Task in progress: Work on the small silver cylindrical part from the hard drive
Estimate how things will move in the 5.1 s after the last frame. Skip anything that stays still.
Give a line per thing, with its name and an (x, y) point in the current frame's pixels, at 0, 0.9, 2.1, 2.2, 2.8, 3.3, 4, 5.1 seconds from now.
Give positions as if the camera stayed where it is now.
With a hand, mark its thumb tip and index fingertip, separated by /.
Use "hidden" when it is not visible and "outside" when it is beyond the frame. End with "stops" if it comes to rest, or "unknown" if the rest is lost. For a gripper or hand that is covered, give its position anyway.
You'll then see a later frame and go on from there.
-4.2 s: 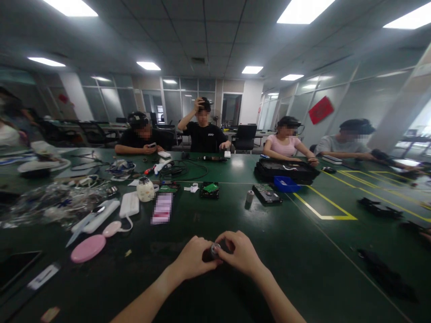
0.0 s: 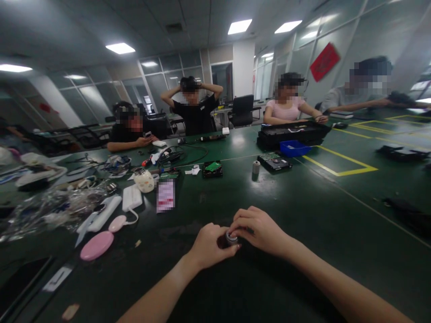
left hand: (236, 246)/(229, 244) (236, 246)/(229, 242) (234, 244)/(230, 242) (233, 244)/(231, 241) (232, 249)/(235, 242) (233, 245)/(231, 242) (235, 243)/(233, 245) (233, 238)/(233, 236)
right hand: (234, 231)/(230, 233) (234, 220)/(234, 221) (230, 232)/(227, 225) (229, 233)/(226, 228) (225, 239)/(226, 228) (226, 238)/(222, 233) (229, 234)/(228, 231) (235, 206)/(230, 215)

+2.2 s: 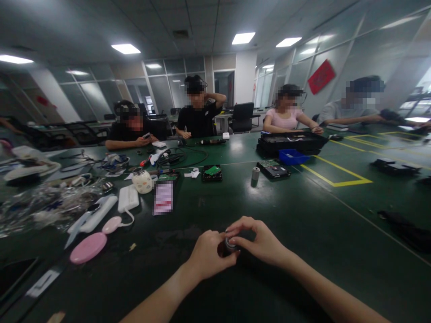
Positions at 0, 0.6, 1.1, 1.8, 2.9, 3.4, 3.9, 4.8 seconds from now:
left hand: (234, 252)/(231, 248) (232, 256)/(235, 250) (233, 252)/(231, 249) (235, 251)/(233, 253) (234, 245)/(234, 243) (226, 229)/(228, 237) (244, 266)/(236, 237) (239, 263)/(237, 247)
right hand: (231, 240)/(228, 235) (226, 246)/(227, 235) (227, 245)/(224, 239) (230, 241)/(230, 238) (238, 213)/(232, 221) (233, 238)/(226, 231) (231, 237)/(228, 234) (236, 240)/(235, 238)

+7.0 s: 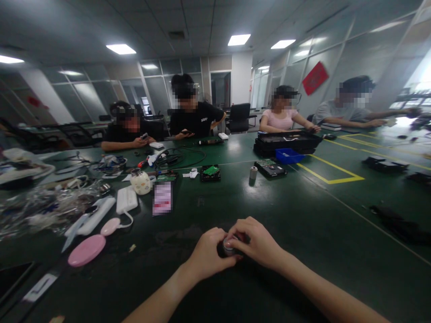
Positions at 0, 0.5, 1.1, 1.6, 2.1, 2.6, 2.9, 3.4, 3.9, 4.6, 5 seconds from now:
left hand: (237, 257)/(231, 252) (238, 257)/(234, 249) (235, 257)/(232, 249) (224, 230)/(221, 221) (185, 204)/(180, 195) (221, 233)/(229, 221) (250, 262)/(239, 230) (242, 259)/(238, 239) (243, 258)/(232, 243) (241, 257)/(226, 257) (242, 258)/(226, 256)
right hand: (227, 244)/(229, 242) (235, 245)/(232, 241) (235, 248)/(231, 240) (234, 247)/(231, 242) (235, 247)/(232, 242) (236, 247)/(232, 242) (236, 244)/(233, 241) (236, 243)/(233, 240) (242, 231)/(239, 230) (249, 234)/(244, 224) (243, 230)/(240, 231)

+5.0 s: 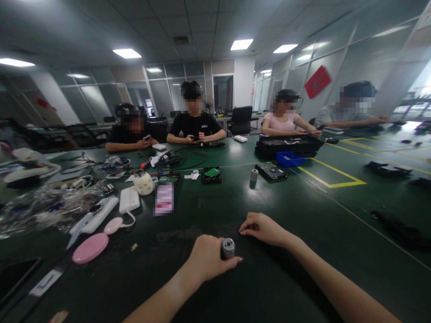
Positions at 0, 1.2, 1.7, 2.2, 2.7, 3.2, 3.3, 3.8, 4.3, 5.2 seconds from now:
right hand: (243, 232)/(240, 233) (230, 245)/(222, 239) (233, 246)/(229, 242) (231, 243)/(232, 241) (233, 246)/(230, 242) (234, 245)/(231, 241) (234, 246)/(231, 242) (234, 244)/(231, 241) (230, 244)/(226, 236) (234, 246)/(232, 242)

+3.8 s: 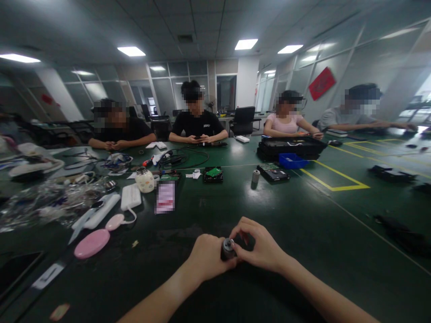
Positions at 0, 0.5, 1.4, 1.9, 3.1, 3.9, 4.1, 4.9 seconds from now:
right hand: (235, 245)/(232, 241) (231, 244)/(227, 236) (235, 246)/(233, 243) (235, 245)/(233, 241) (234, 250)/(229, 243) (239, 236)/(236, 233) (238, 238)/(235, 233) (229, 244)/(227, 244)

